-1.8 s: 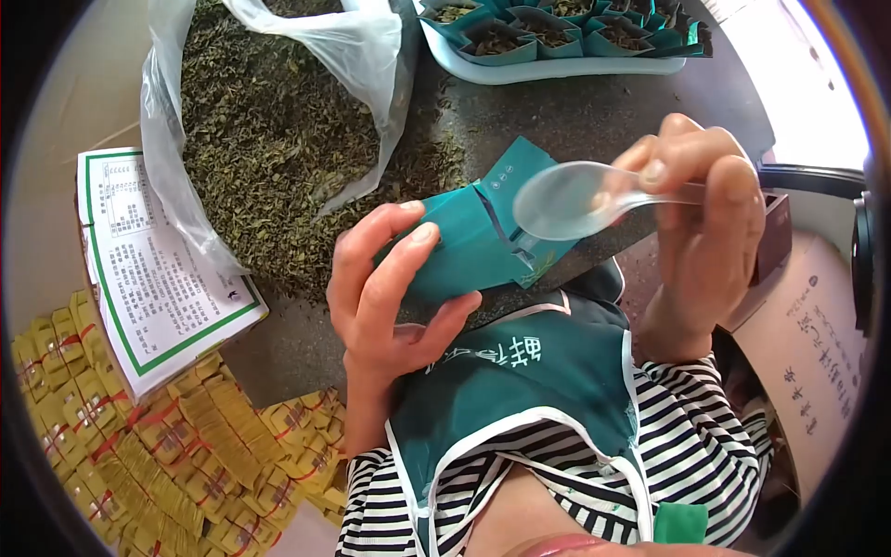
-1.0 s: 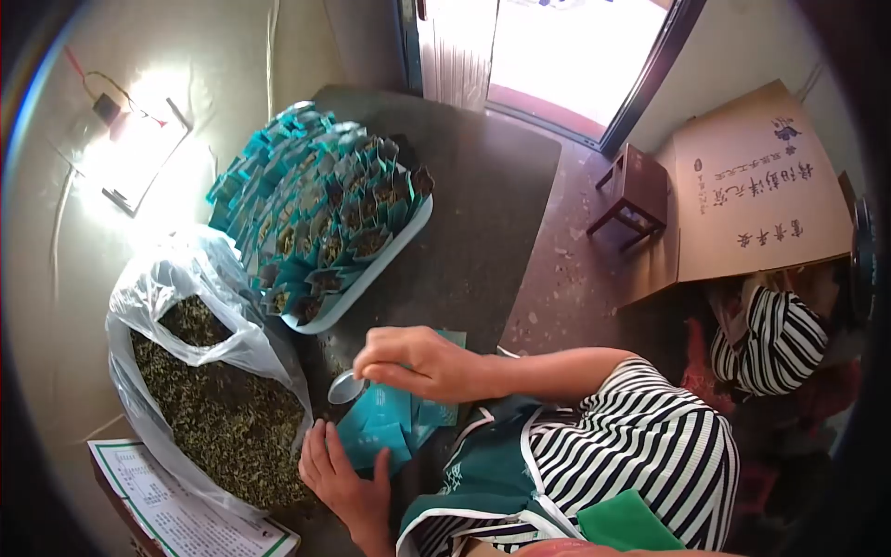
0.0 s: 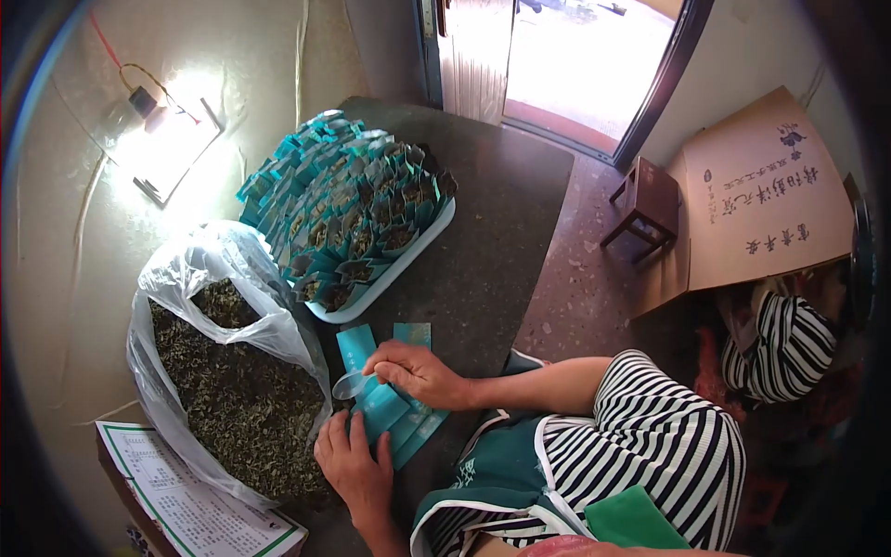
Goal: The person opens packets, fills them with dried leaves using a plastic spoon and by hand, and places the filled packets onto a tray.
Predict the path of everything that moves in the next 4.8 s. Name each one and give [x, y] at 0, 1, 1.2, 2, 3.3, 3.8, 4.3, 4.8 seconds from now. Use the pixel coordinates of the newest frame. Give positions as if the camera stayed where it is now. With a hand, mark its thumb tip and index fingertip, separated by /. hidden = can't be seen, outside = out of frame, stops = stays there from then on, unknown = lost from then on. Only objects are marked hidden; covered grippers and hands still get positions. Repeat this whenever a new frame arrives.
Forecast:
clear plastic spoon: [356, 382] [360, 399] [362, 431] [365, 433] [320, 477] [276, 417] [260, 430] [253, 452]
teal foil packet: [376, 414] [363, 470] [357, 471] [358, 465] [334, 489] [299, 512] [287, 513] [280, 494]
left hand: [386, 437]/[353, 414] [361, 462]/[325, 445] [344, 465]/[317, 449] [349, 459]/[318, 445] [366, 489]/[312, 479] [329, 509]/[283, 511] [311, 506]/[272, 514] [297, 485]/[267, 496]
right hand: [378, 368]/[368, 372] [386, 374]/[374, 381] [382, 414]/[380, 408] [370, 422]/[391, 412] [311, 470]/[332, 469] [268, 410]/[276, 400] [244, 422]/[254, 422] [231, 430]/[247, 436]

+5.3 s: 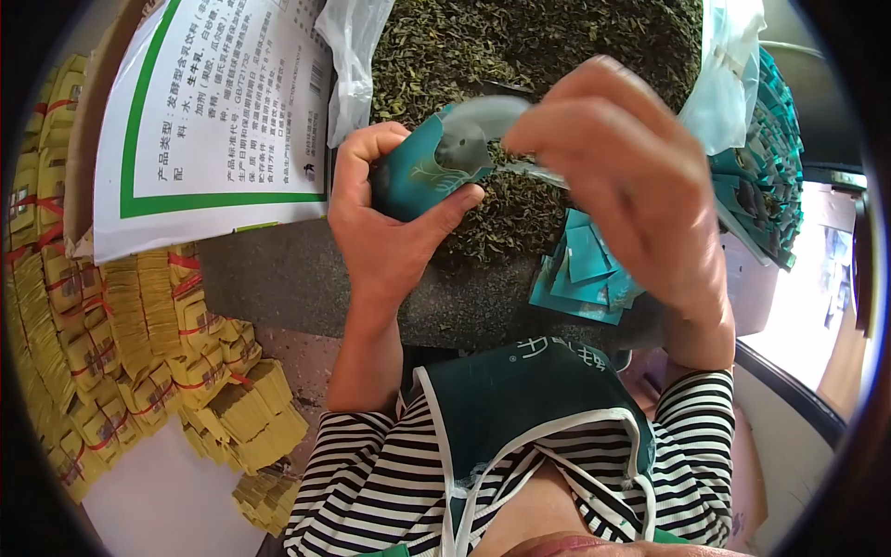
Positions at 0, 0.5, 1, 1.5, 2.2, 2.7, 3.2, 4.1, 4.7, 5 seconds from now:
clear plastic spoon: [504, 117] [496, 69] [502, 71] [490, 144] [565, 194] [748, 319] [767, 357] [822, 202] [797, 187] [783, 180]
teal foil packet: [429, 167] [403, 162] [408, 159] [444, 176] [464, 213] [620, 312] [744, 362] [827, 154] [802, 127] [783, 124]
left hand: [477, 188]/[408, 144] [453, 185]/[377, 143] [452, 177]/[382, 141] [482, 190]/[424, 153] [516, 249]/[450, 166] [609, 376]/[631, 275] [768, 373]/[725, 347] [792, 140]/[781, 114] [796, 138]/[786, 113] [805, 142]/[807, 112]
right hand: [560, 151]/[534, 129] [502, 40]/[497, 42] [547, 32]/[524, 51] [513, 132]/[503, 152] [594, 303]/[604, 233] [733, 313]/[736, 299] [746, 365]/[758, 355] [841, 171]/[836, 174] [808, 135]/[805, 136] [787, 133]/[782, 130]

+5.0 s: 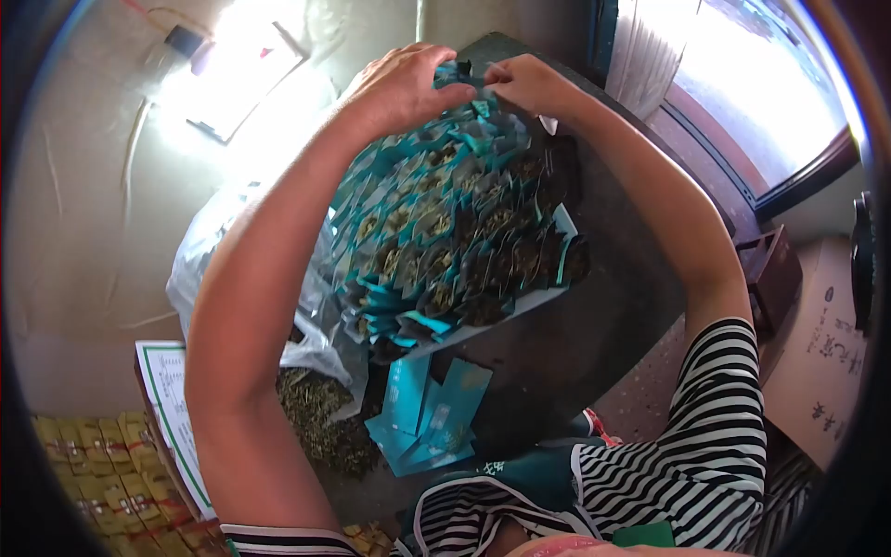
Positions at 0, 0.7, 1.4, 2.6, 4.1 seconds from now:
clear plastic spoon: [548, 123] [562, 244] [560, 373] [569, 376] [495, 382]
teal foil packet: [458, 398] [458, 398] [458, 398] [469, 415] [448, 443]
left hand: [469, 92]/[448, 54] [336, 489]/[307, 486] [362, 495]/[308, 477] [462, 430]/[425, 397] [452, 445]/[427, 415]
right hand: [485, 91]/[487, 92] [678, 292]/[659, 299] [576, 339]/[562, 335] [612, 337]/[575, 328] [528, 387]/[507, 370]

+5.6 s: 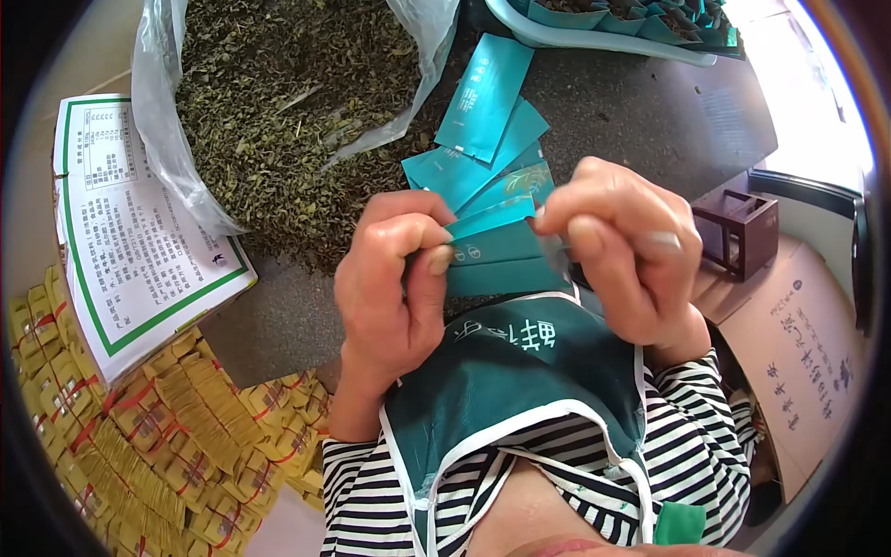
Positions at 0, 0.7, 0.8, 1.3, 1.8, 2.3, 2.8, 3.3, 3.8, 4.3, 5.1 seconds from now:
clear plastic spoon: [564, 251] [468, 237] [447, 246] [361, 281] [395, 224] [399, 196] [316, 266] [307, 276] [277, 311] [300, 140] [272, 129]
teal foil packet: [494, 253] [429, 267] [421, 270] [372, 282] [372, 261] [374, 263] [338, 282] [335, 288] [318, 299] [280, 300] [265, 259]
left hand: [467, 253]/[438, 227] [475, 329]/[399, 230] [467, 337]/[393, 233] [399, 308]/[331, 255] [386, 282]/[322, 248] [409, 295]/[323, 234] [361, 311]/[282, 261] [363, 326]/[278, 278] [322, 340]/[253, 286] [278, 340]/[223, 301] [262, 285]/[219, 268]
right hand: [575, 222]/[547, 217] [474, 201]/[459, 230] [443, 206]/[448, 238] [340, 216]/[372, 258] [376, 241]/[359, 228] [377, 217]/[386, 213] [328, 217]/[336, 243] [291, 237]/[313, 259] [267, 277]/[286, 279] [293, 113]/[311, 103] [262, 77]/[274, 96]

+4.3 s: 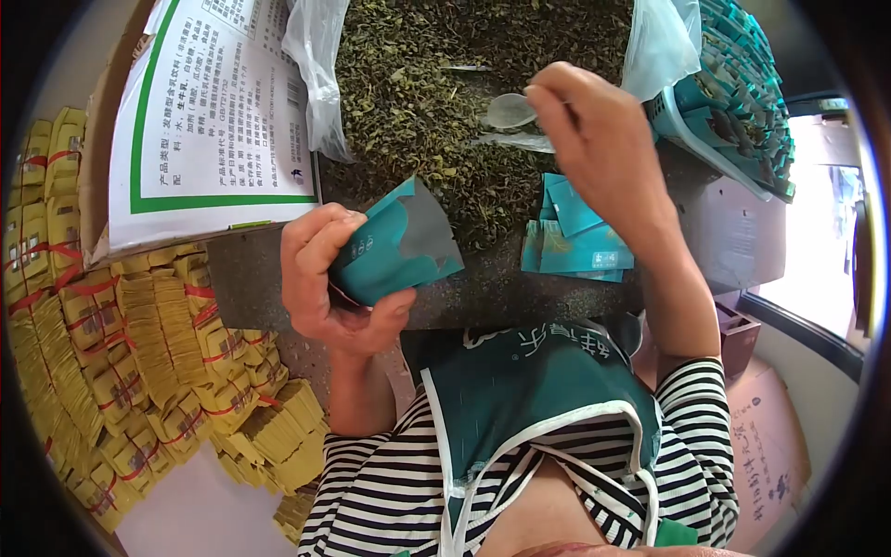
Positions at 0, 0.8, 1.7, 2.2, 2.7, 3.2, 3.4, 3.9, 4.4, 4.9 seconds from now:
clear plastic spoon: [521, 110] [478, 81] [505, 144] [472, 138] [533, 161] [486, 188] [481, 169] [518, 112] [497, 154] [426, 158]
teal foil packet: [395, 246] [385, 198] [418, 182] [442, 172] [402, 177] [405, 178] [406, 178] [408, 179] [419, 187] [414, 190]
left hand: [418, 287]/[348, 216] [408, 220]/[349, 178] [445, 197]/[388, 154] [468, 186]/[418, 144] [426, 191]/[368, 152] unknown
right hand: [539, 86]/[546, 88] [511, 35]/[496, 56] [555, 74]/[543, 113] [501, 151]/[500, 142] [574, 185]/[572, 174] [495, 177]/[502, 180] [505, 156]/[502, 156] [568, 92]/[546, 96] [537, 129]/[525, 142] [466, 178]/[455, 159]

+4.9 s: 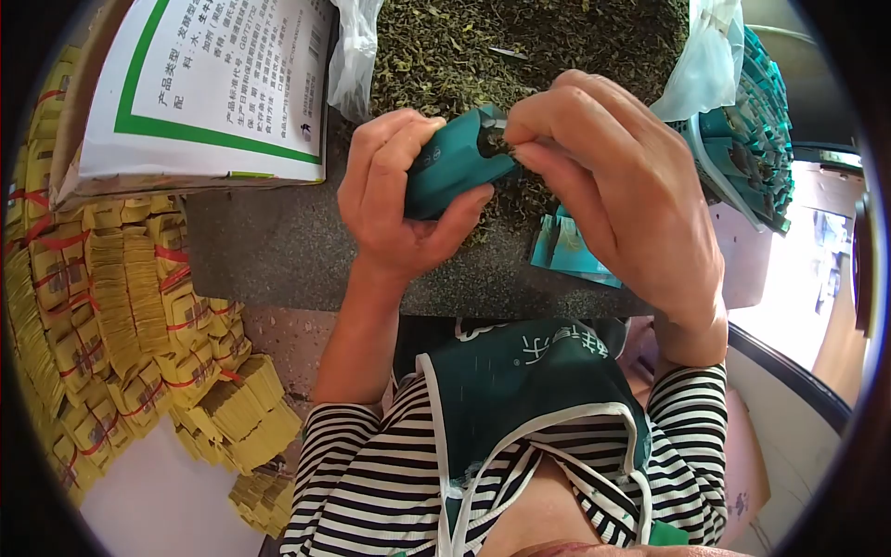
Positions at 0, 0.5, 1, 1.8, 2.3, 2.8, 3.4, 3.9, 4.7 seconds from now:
clear plastic spoon: [498, 125] [562, 73] [522, 146] [677, 191] [728, 288] hidden hidden hidden hidden
teal foil packet: [457, 162] [437, 153] [457, 174] [505, 177] [694, 252] [826, 280] [813, 161] [819, 164] [789, 135]
left hand: [494, 180]/[437, 122] [472, 183]/[411, 121] [460, 203]/[453, 132] [559, 205]/[530, 143] [686, 254]/[700, 216] [830, 207]/[826, 196] [794, 152]/[779, 123] [798, 156]/[780, 127] [791, 147]/[781, 126]
right hand: [537, 156]/[533, 133] [610, 133]/[591, 104] [583, 181]/[567, 153] [677, 221]/[684, 212] [712, 274]/[731, 259] [834, 307]/[830, 307] [823, 170]/[820, 171] [830, 178]/[827, 180] [795, 143]/[790, 139]

